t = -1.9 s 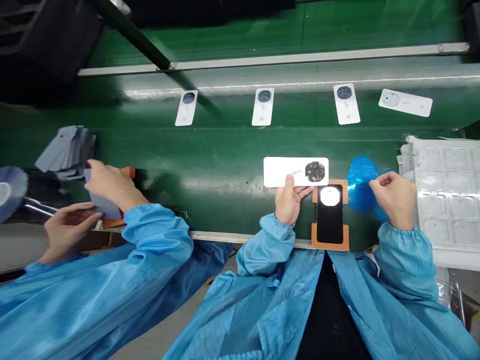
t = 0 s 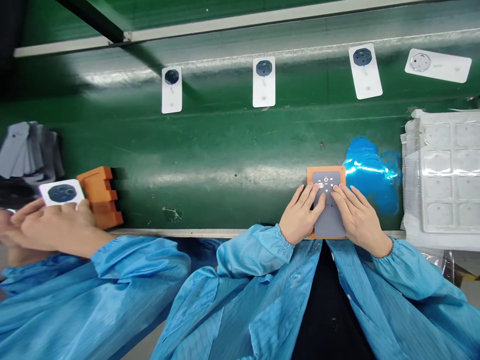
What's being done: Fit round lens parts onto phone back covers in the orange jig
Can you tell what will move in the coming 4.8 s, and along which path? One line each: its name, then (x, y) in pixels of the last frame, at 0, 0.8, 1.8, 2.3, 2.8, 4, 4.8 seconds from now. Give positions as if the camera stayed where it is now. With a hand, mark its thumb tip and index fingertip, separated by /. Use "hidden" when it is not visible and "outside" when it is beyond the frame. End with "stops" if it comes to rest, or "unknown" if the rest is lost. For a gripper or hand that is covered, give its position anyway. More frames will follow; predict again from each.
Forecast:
white phone back cover: (329, 204) (354, 205) (353, 75) (370, 59) stops
white phone back cover: (365, 71) (365, 71) (365, 71) (401, 61) hidden (309, 153) (261, 157)
left hand: (316, 210)/(324, 196) (351, 204)/(347, 198) (322, 146)/(312, 142) (320, 150)/(318, 153) (319, 151)/(317, 154) (299, 160)/(293, 158) (256, 157)/(272, 151)
right hand: (342, 210)/(329, 192) (378, 187)/(367, 184) (327, 100)/(332, 100) (378, 84)/(410, 69) unknown

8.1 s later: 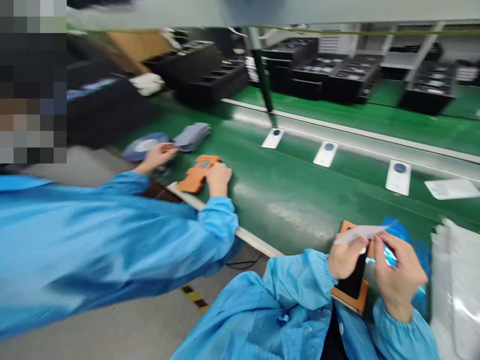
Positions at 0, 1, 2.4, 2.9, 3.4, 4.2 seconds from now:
white phone back cover: (361, 234) (379, 238) (362, 262) (359, 264) (357, 266) (403, 264)
left hand: (364, 232)/(374, 229) (373, 253)/(379, 234) (347, 257)/(359, 252) (343, 261)/(354, 251) (342, 265)/(354, 254) (396, 270)/(395, 267)
right hand: (381, 244)/(382, 238) (386, 238)/(380, 236) (376, 271)/(365, 257) (368, 271)/(361, 244) (370, 282)/(367, 261) (407, 267)/(384, 240)

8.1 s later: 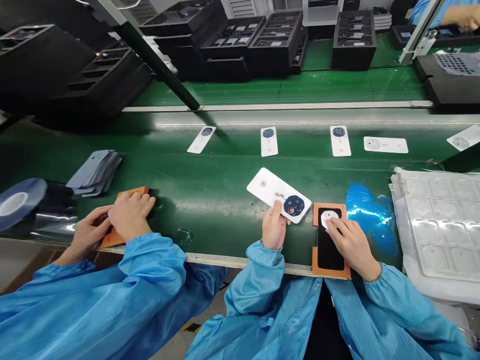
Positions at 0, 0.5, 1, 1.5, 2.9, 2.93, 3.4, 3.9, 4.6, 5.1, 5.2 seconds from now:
white phone back cover: (279, 195) (282, 203) (313, 210) (318, 215) (333, 240) (334, 240) (333, 239) (330, 242) (350, 235) (376, 215) (363, 195)
left hand: (280, 200)/(288, 199) (301, 205)/(296, 202) (311, 211)/(320, 208) (318, 219)/(327, 206) (321, 237)/(332, 226) (322, 236)/(331, 227) (322, 234)/(329, 225) (319, 234)/(326, 223) (324, 236)/(324, 210) (345, 222)/(339, 228) (337, 206)/(334, 207)
right hand: (331, 230)/(325, 224) (327, 230)/(325, 226) (329, 215)/(326, 211) (335, 213)/(328, 211) (361, 240)/(348, 227) (358, 244)/(342, 230) (350, 241)/(335, 228) (342, 236)/(329, 221) (356, 240)/(344, 227) (355, 218)/(356, 208) (348, 200)/(350, 191)

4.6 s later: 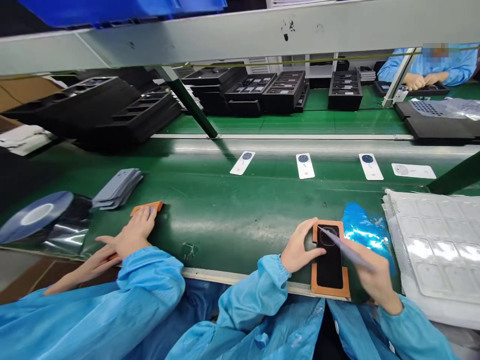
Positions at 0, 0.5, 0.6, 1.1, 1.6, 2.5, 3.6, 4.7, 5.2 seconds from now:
white phone back cover: (347, 249) (368, 228) (356, 210) (355, 169) stops
white phone back cover: (370, 166) (370, 166) (370, 166) (366, 156) (367, 155) (305, 208) (273, 215) (306, 210) (313, 209)
left hand: (323, 250)/(322, 225) (341, 234)/(336, 241) (334, 221)/(331, 222) (320, 207)/(321, 211) (318, 205)/(318, 198) (300, 216)/(294, 216) (280, 219)/(284, 217) (311, 231)/(322, 228) (317, 235)/(325, 223)
right hand: (352, 254)/(341, 242) (350, 231)/(351, 223) (343, 215)/(345, 208) (357, 163)/(357, 165) (369, 158)/(369, 158) outside (331, 245)/(324, 240) (325, 225)/(321, 224) (329, 224)/(324, 224)

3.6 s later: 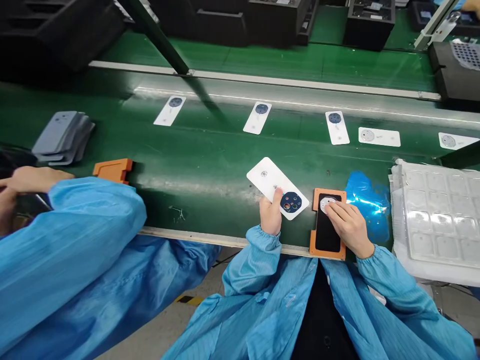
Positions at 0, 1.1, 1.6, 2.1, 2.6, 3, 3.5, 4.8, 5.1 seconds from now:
white phone back cover: (277, 188) (318, 197) (325, 200) (305, 186) (335, 217) (339, 221) (335, 222) (367, 215) (373, 215)
left hand: (279, 188)/(283, 185) (316, 204)/(326, 199) (323, 208)/(330, 194) (303, 191)/(309, 186) (326, 225)/(338, 208) (324, 222)/(341, 212) (318, 217)/(332, 209) (333, 220)/(329, 197) (356, 222)/(350, 218)
right hand: (331, 215)/(324, 210) (332, 198)/(327, 196) (337, 197)/(330, 196) (365, 196)/(365, 199) (374, 203)/(368, 195) (361, 221)/(348, 208) (345, 220)/(332, 209) (363, 221)/(355, 207) (368, 217)/(353, 202)

